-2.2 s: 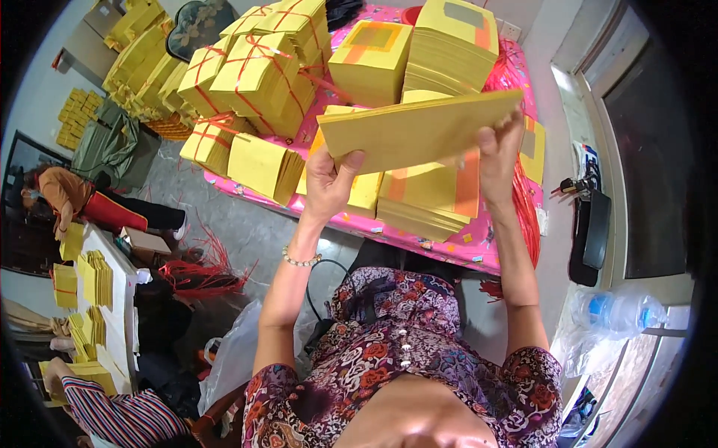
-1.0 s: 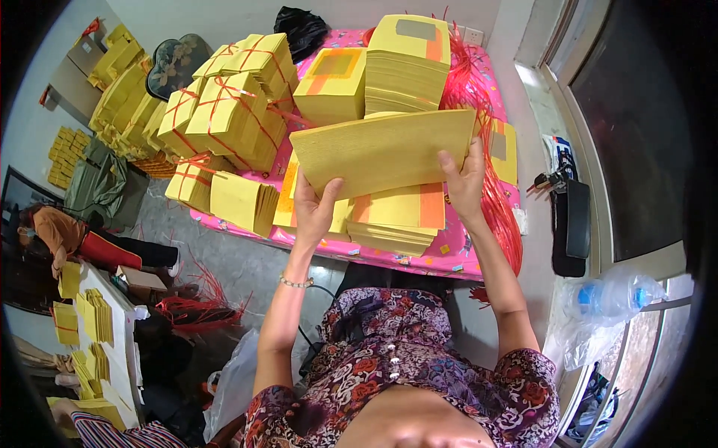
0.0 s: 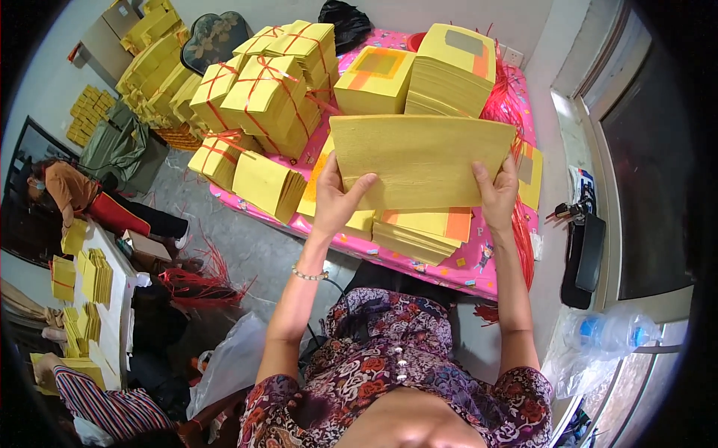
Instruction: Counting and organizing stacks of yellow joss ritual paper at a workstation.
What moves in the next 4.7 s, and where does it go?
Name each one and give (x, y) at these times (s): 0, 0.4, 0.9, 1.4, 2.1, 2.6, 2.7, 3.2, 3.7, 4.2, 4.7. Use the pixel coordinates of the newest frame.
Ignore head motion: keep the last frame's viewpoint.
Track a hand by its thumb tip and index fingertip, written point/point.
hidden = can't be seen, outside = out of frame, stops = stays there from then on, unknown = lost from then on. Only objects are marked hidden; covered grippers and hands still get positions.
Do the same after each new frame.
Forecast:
sheaf of yellow joss paper: (421, 161) (413, 165) (406, 178) (421, 170) (424, 168) (422, 163) (419, 159) (418, 158) (436, 164) stops
left hand: (374, 174)/(362, 148) (360, 171)/(360, 152) (379, 173)/(392, 151) (413, 189)/(411, 168) (402, 168)/(399, 147) (404, 150)/(405, 132) (404, 145)/(405, 128) (403, 138)/(405, 128) (408, 164)/(408, 143) (409, 167)/(408, 150) (410, 162)/(409, 143)
right hand: (477, 162)/(485, 145) (472, 160)/(476, 140) (425, 167)/(412, 148) (431, 196)/(428, 164) (427, 190)/(432, 156) (430, 176)/(431, 150) (429, 170)/(430, 145) (433, 150)/(425, 144) (445, 181)/(449, 155) (449, 175)/(454, 147) (437, 175)/(438, 154)

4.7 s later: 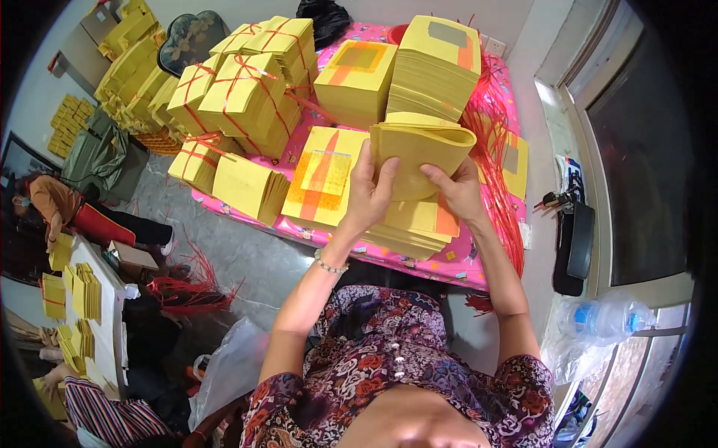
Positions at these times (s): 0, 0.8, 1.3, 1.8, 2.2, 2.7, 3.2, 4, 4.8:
sheaf of yellow joss paper: (418, 159) (411, 156) (409, 152) (407, 159) (403, 154) (401, 154) (398, 160) (322, 199) (294, 192)
left hand: (397, 158)/(395, 138) (391, 155)/(388, 134) (398, 156)/(390, 126) (401, 158)/(388, 124) (395, 146)/(387, 122) (393, 147)/(384, 121) (386, 160)/(372, 126) (307, 191)/(305, 171) (283, 192)/(279, 177)
right hand: (424, 170)/(425, 148) (416, 167)/(420, 145) (413, 162)/(417, 141) (412, 165)/(414, 145) (414, 155)/(418, 136) (415, 150)/(415, 138) (424, 151)/(423, 132) (336, 185)/(340, 179) (327, 208)/(341, 206)

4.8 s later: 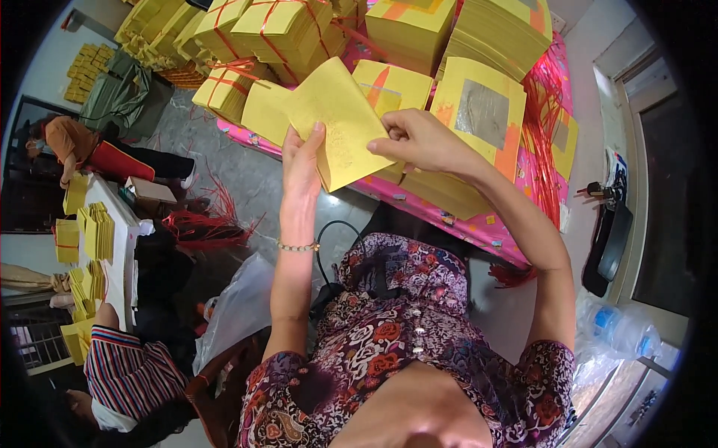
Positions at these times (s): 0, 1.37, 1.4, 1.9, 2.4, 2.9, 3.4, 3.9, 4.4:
sheaf of yellow joss paper: (337, 123) (412, 108) (419, 109) (402, 110) (351, 139) (367, 116) (370, 119) (338, 101) (272, 108)
right hand: (375, 145)/(389, 145) (439, 89)/(433, 92) (441, 89)/(435, 92) (429, 91)/(423, 92) (380, 115)/(377, 111) (395, 105)/(392, 92) (398, 108)/(391, 85) (364, 100)/(366, 94) (287, 96)/(298, 90)

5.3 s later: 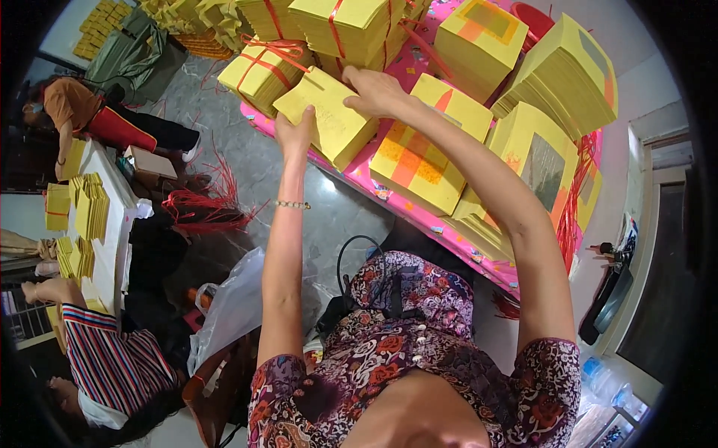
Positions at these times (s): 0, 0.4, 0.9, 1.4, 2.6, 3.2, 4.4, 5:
left hand: (310, 107)/(299, 101) (314, 107)/(293, 101) (322, 115)/(328, 86) (332, 102)/(328, 78) (339, 99)/(327, 75) (375, 148)/(364, 105) (396, 186)/(380, 130) (398, 187)/(383, 130)
right hand: (347, 102)/(351, 85) (343, 112)/(333, 84) (343, 115)/(336, 87) (358, 109)/(362, 101) (401, 129)/(414, 118) (424, 144)/(440, 124) (462, 109)/(473, 103) (464, 105)/(472, 100)

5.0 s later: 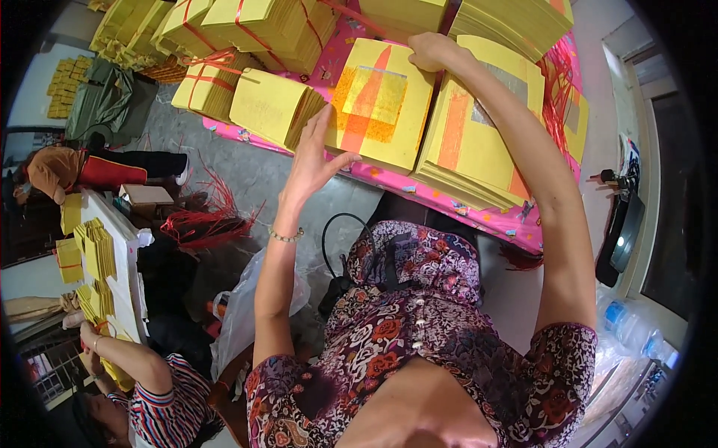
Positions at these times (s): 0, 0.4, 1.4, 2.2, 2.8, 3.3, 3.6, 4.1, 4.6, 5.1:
left hand: (357, 157)/(328, 106) (361, 159)/(331, 104) (346, 152)/(332, 118) (348, 140)/(340, 128) stops
right hand: (412, 59)/(420, 53) (412, 59)/(420, 53) (381, 164)/(390, 138) (385, 156)/(397, 135) (384, 154)/(397, 135) (384, 149)/(397, 135) (382, 150)/(397, 136) (382, 149)/(397, 135) (382, 154)/(398, 134) (384, 155)/(396, 131)

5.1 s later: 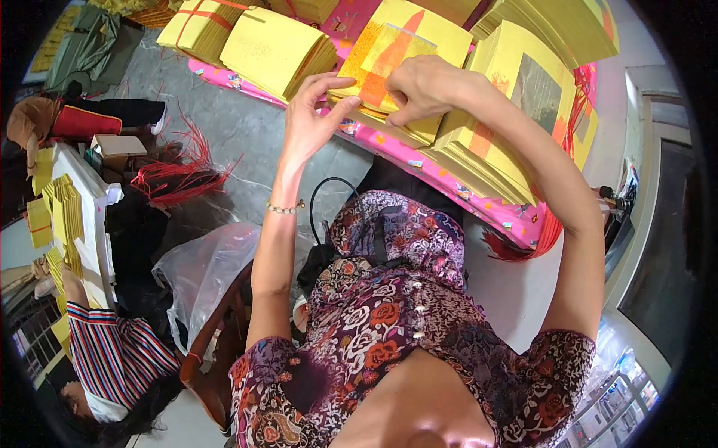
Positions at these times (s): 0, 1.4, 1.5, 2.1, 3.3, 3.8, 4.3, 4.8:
left hand: (356, 101)/(348, 83) (356, 102)/(348, 84) (356, 102)/(348, 83) (356, 101)/(346, 83) (373, 119)/(364, 112) (364, 107)/(365, 112) (365, 110)/(365, 114) (363, 114)/(363, 114)

